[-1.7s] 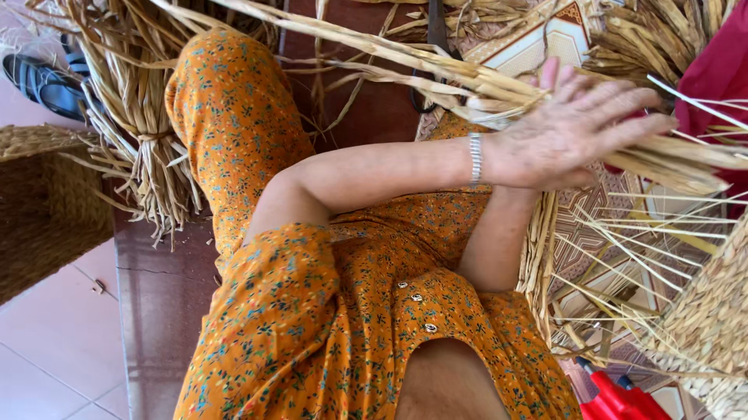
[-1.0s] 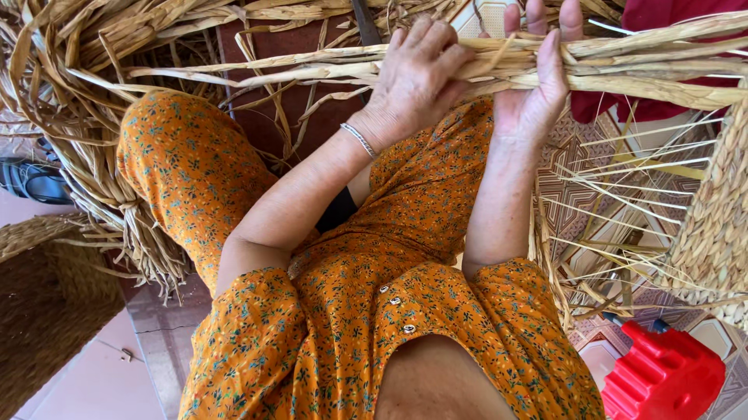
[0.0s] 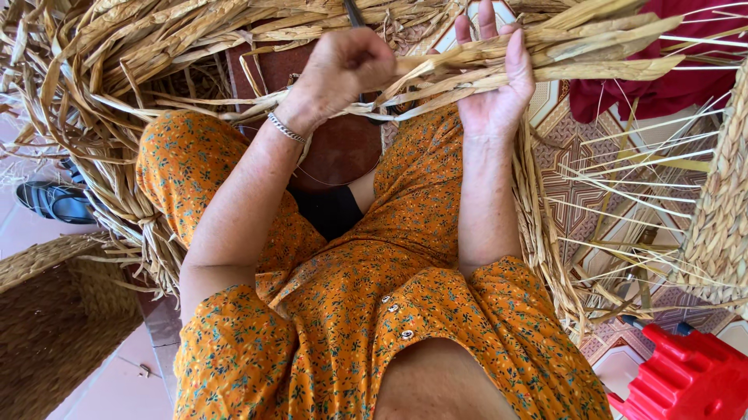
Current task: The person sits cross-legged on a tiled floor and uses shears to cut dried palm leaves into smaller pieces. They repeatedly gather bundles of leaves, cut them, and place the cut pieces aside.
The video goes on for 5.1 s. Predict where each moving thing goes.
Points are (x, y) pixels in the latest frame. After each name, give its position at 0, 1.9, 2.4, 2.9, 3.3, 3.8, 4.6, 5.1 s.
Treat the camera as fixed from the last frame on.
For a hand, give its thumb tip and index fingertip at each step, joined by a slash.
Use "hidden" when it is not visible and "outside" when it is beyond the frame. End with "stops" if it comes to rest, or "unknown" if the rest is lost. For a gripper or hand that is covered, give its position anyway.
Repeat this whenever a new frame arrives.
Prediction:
black-handled metal shears: (354, 16) (354, 16) (354, 16) (365, 56) (372, 64) (373, 95) (387, 65) (423, 36)
small bunch of dried palm leaves: (491, 64) (492, 104) (306, 62) (277, 70) (263, 67) (263, 60) (276, 60) (289, 60)
right hand: (523, 40)/(509, 30) (523, 104)/(532, 86) (332, 133)/(307, 132) (383, 97)/(389, 65) (364, 80)/(381, 61) (382, 114)/(372, 96) (389, 84)/(377, 64) (441, 42)/(408, 30)

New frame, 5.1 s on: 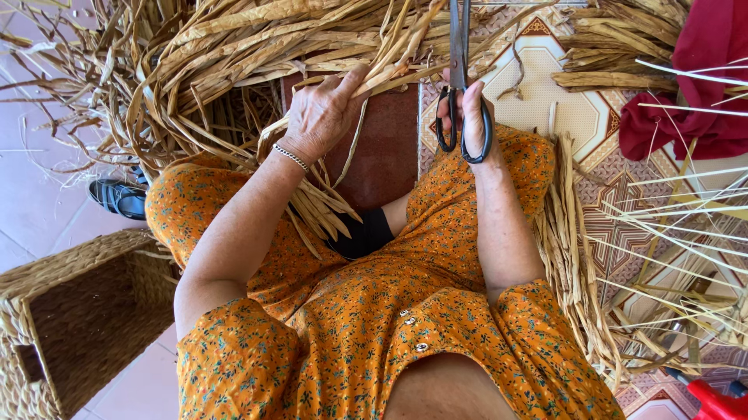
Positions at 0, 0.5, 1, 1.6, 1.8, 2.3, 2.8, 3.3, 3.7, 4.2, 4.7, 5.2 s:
black-handled metal shears: (459, 84) (468, 87) (519, 92) (532, 60) (534, 60) (450, 83) (412, 82) (418, 62) (428, 81) (408, 84) (430, 46) (429, 14)
small bunch of dried palm leaves: (333, 103) (333, 103) (315, 81) (315, 71) (300, 72) (274, 75) (273, 74) (275, 76) (260, 74) (253, 75) (242, 79) (243, 80)
left hand: (366, 92)/(366, 65) (365, 97)/(367, 62) (344, 63)/(341, 66) (341, 59)/(336, 72) (327, 55)/(325, 78) (280, 31)/(293, 57) (290, 43)/(292, 63) (292, 52)/(290, 78) (271, 43)/(278, 71) (265, 45)/(276, 66) (252, 47)/(260, 77) (254, 60)/(256, 90)
right hand: (476, 88)/(446, 75) (466, 93)/(454, 82) (546, 91)/(494, 86) (555, 40)/(510, 53) (559, 45)/(516, 52) (473, 77)/(428, 88) (440, 76)/(388, 79) (421, 67)/(396, 54) (437, 85)/(410, 75) (405, 91)/(394, 94) (451, 41)/(412, 49) outside/(409, 11)

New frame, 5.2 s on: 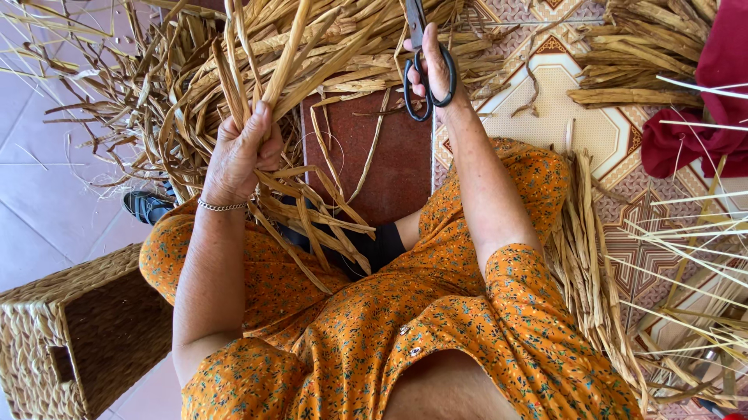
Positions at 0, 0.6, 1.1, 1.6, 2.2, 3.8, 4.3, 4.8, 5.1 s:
black-handled metal shears: (421, 49) (432, 90) (467, 123) (467, 123) (467, 123) (467, 123) (467, 123) (467, 123) (412, 40)
small bunch of dried palm leaves: (254, 123) (244, 122) (412, 135) (679, 271) (595, 273) (587, 209) stops
left hand: (263, 105)/(266, 130) (257, 85)/(269, 91) (445, 171)/(439, 162) (534, 274)/(605, 238) (421, 198)/(437, 163) (553, 39)/(552, 48) (353, 16)/(343, 16) (322, 46)/(314, 24) (327, 64)/outside
right hand: (437, 33)/(405, 48) (417, 104)/(450, 79) (388, 213)/(409, 139) (696, 287)/(694, 272) (579, 264)/(564, 256) (520, 236)/(556, 233) (523, 243)/(549, 231) (417, 127)/(424, 112) (399, 89)/(412, 64)

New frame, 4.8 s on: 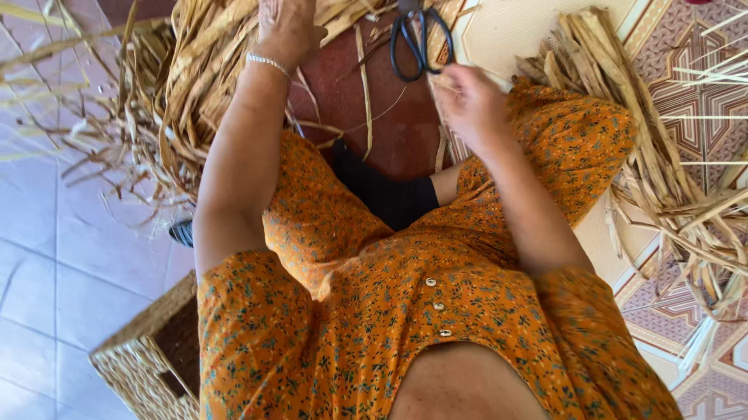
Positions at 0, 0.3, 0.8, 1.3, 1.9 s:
black-handled metal shears: (414, 21) (410, 4) outside outside outside
left hand: (322, 26)/(309, 4) (332, 44)/outside (312, 10)/outside outside outside
right hand: (438, 92)/(443, 74) (412, 53)/(422, 21) outside outside outside

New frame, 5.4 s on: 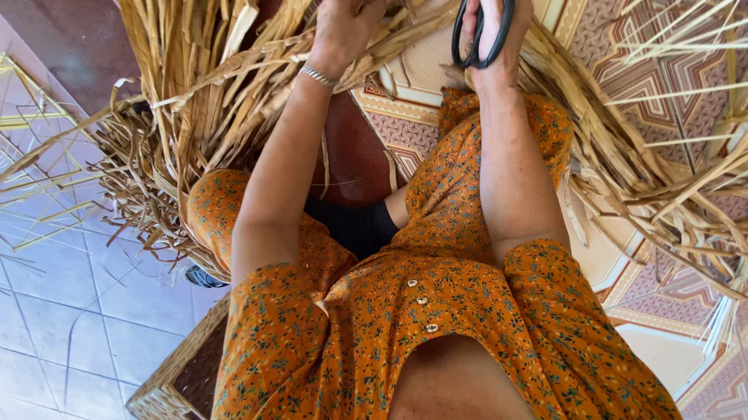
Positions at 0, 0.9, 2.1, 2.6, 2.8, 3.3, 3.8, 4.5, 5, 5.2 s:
black-handled metal shears: (482, 26) (390, 51) outside (450, 21) (430, 33) (426, 30) (448, 26) (480, 14) (425, 27) (424, 29)
handful of dried palm leaf strips: (356, 7) outside outside outside outside outside outside outside outside outside
left hand: outside outside/(348, 1) outside outside outside outside outside outside outside outside
right hand: outside/(478, 1) (385, 65)/(373, 47) outside (443, 24)/(435, 1) (436, 35)/(417, 15) (418, 37)/(413, 21) (457, 24)/(430, 22) (488, 13)/(460, 6) (423, 33)/(409, 19) (418, 35)/(414, 17)

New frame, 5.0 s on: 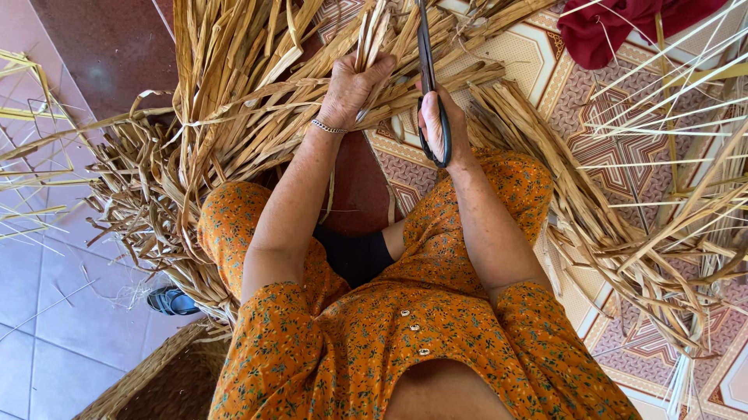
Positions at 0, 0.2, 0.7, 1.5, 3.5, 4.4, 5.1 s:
black-handled metal shears: (430, 91) (429, 93) (437, 90) (431, 81) (399, 108) (421, 107) (401, 121)
handful of dried palm leaf strips: (370, 41) (369, 40) (366, 32) (348, 25) (342, 105) (333, 73) (333, 76)
left hand: (392, 62)/(392, 61) (392, 60)/(391, 60) (380, 49)/(380, 52) (366, 28)/(372, 22) (355, 107)/(355, 87) (364, 70)/(358, 77) (364, 73)/(360, 73)
right hand: (429, 95)/(417, 85) (425, 96)/(421, 83) (438, 91)/(426, 89) (432, 85)/(419, 79) (371, 124)/(386, 92) (420, 105)/(409, 90) (397, 125)/(390, 116)

